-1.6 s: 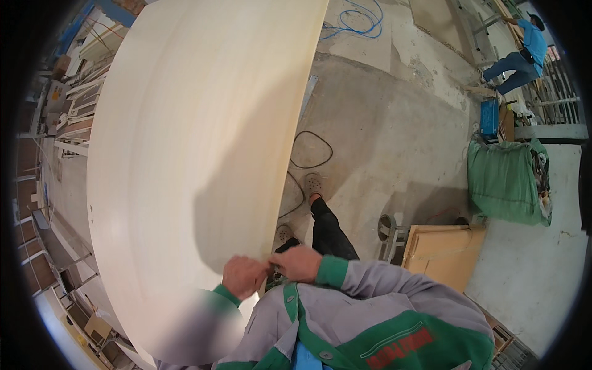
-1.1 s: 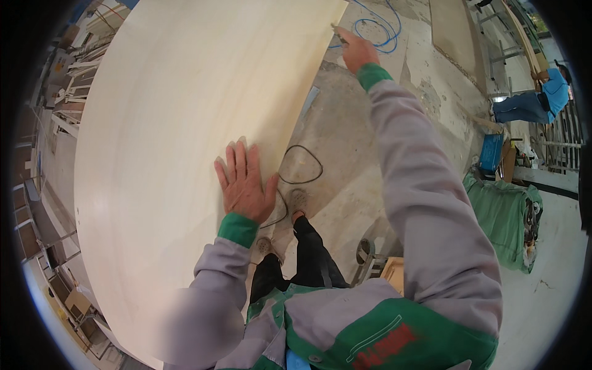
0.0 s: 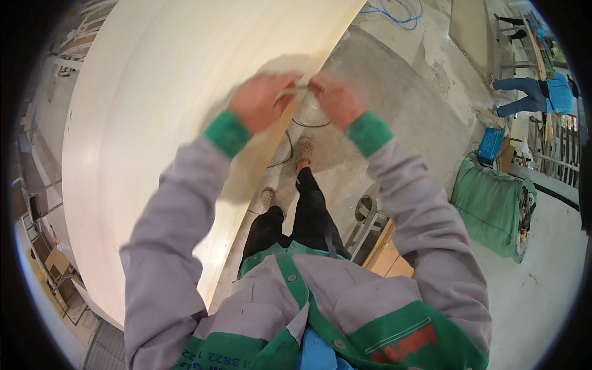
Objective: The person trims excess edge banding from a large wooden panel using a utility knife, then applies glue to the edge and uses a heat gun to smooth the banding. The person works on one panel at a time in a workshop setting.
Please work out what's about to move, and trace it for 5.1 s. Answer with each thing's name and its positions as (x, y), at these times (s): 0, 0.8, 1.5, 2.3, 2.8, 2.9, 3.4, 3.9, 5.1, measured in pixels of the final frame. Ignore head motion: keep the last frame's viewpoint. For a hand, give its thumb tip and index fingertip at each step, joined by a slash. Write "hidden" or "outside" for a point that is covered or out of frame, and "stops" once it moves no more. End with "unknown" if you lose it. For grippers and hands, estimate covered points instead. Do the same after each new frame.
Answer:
utility knife blade: (302, 88) (277, 126) (215, 283) (211, 317) (226, 251) (211, 284) (203, 311) (200, 338) (200, 329)
left hand: (289, 94)/(298, 81) (261, 137)/(263, 132) (207, 286)/(207, 286) (207, 321)/(208, 319) (214, 254)/(212, 249) (203, 288)/(203, 282) (197, 318)/(196, 314) (194, 340)/(196, 339) (193, 333)/(192, 329)
right hand: (316, 86)/(313, 86) (291, 139)/(287, 127) (229, 291)/(225, 286) (225, 314)/(221, 312) (236, 255)/(233, 248) (222, 288)/(219, 283) (214, 314)/(209, 309) (210, 337)/(207, 334) (208, 329)/(208, 325)

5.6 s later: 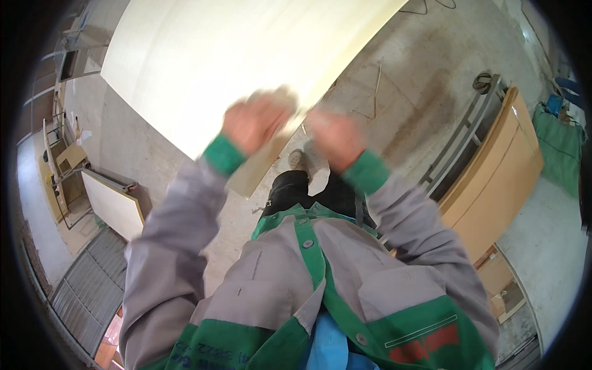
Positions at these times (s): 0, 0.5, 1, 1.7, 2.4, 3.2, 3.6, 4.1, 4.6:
utility knife blade: (302, 117) (247, 202) (248, 214) outside (335, 75) (288, 212) (379, 154) (229, 140) (238, 180)
left hand: (286, 116)/(289, 104) (234, 195)/(241, 193) (237, 214)/(239, 216) (321, 100)/(299, 52) (276, 61)/(262, 38) (249, 180)/(263, 175) (270, 177)/(271, 170) (273, 175)/(274, 170) (245, 194)/(231, 190)
right hand: (314, 128)/(315, 127) (259, 211)/(260, 210) (260, 225)/(259, 221) outside (344, 94)/(333, 71) (294, 215)/(293, 208) (379, 164)/(380, 151) (245, 135)/(241, 130) (245, 166)/(239, 173)

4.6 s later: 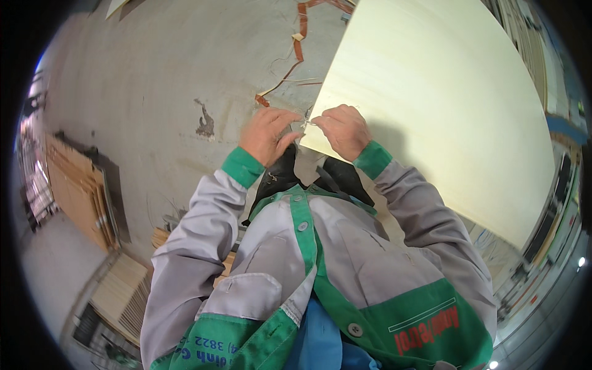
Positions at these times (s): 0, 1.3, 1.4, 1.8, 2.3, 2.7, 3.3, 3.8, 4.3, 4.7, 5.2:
utility knife blade: (308, 121) (349, 167) (318, 150) (339, 83) (306, 115) (323, 96) (315, 161) (303, 138) (300, 141) (307, 142) (438, 183)
left hand: (292, 131)/(292, 115) (343, 180)/(342, 178) (314, 164)/(312, 162) (321, 81)/(321, 77) (298, 108)/(300, 105) (309, 96)/(305, 93) (300, 159)/(298, 157) (299, 152)/(298, 150) (304, 155)/(301, 155) (309, 154)/(305, 154) (338, 147)/(332, 138)
right hand: (326, 128)/(317, 122) (362, 160)/(354, 161) (336, 147)/(329, 146) (345, 79)/(342, 77) (327, 122)/(324, 117) (333, 111)/(334, 112) (326, 154)/(319, 153) (326, 138)/(319, 136) (326, 142)/(322, 142) (330, 143)/(326, 141) (438, 194)/(439, 183)

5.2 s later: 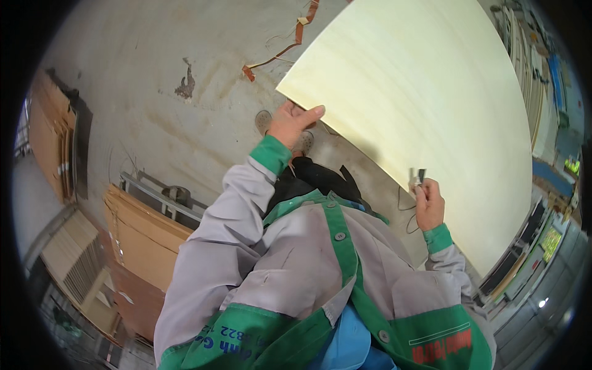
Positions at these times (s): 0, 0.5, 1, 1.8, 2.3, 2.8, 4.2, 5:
large pale wooden panel: (444, 106) (427, 134) (447, 134) stops
utility knife blade: (420, 178) (432, 222) (237, 96) (281, 132) (339, 29) (288, 85) (372, 55) outside
left hand: (318, 109)/(313, 104) (281, 92)/(283, 94) (204, 78)/(213, 84) (294, 94)/(293, 97) (287, 23)/(291, 10) (241, 62)/(246, 65) (332, 50)/(318, 57) outside
right hand: (418, 189)/(421, 179) (422, 222)/(433, 218) (257, 120)/(270, 92) (280, 146)/(283, 143) (346, 40)/(345, 36) (291, 107)/(285, 105) (358, 60)/(352, 58) outside

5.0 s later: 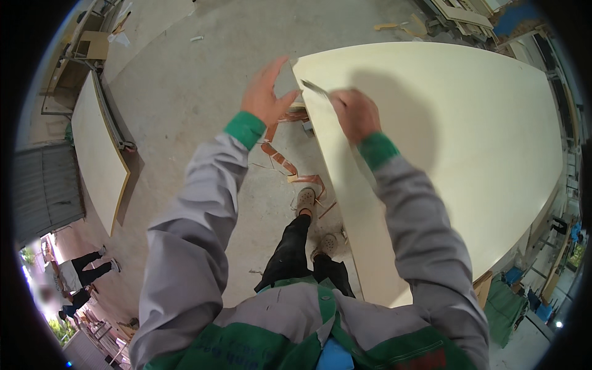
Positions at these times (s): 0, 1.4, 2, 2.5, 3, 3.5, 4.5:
utility knife blade: (315, 89) (329, 161) (371, 322) (374, 322) (325, 130) (365, 296) (419, 305)
left hand: (294, 88)/(288, 63) (321, 165)/(319, 161) (362, 324)/(361, 325) (361, 323)/(361, 321) (319, 138)/(317, 135) (357, 297)/(359, 295) (372, 319)/(373, 313)
right hand: (336, 100)/(335, 99) (348, 164)/(337, 161) (380, 322)/(376, 322) (384, 318)/(382, 317) (342, 136)/(336, 131) (378, 300)/(375, 300) (412, 314)/(418, 304)

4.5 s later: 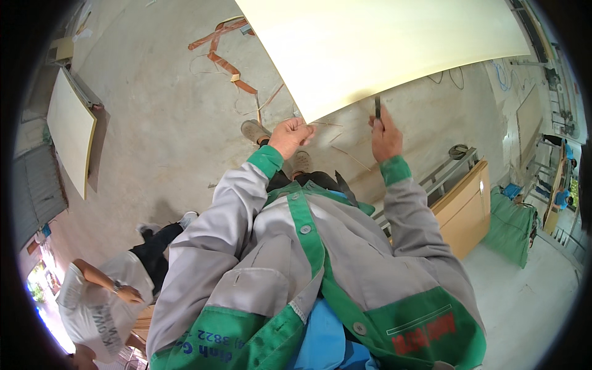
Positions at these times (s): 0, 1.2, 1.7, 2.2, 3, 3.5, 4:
large pale wooden panel: (388, 28) (388, 28) (388, 28) (388, 28) outside outside outside
utility knife blade: (377, 106) outside outside outside (308, 29) (293, 112) (235, 18)
left hand: (311, 126)/(315, 126) outside outside outside outside outside outside
right hand: (375, 124)/(377, 108) outside outside outside (288, 28)/(303, 33) (280, 111)/(299, 118) (223, 20)/(238, 18)

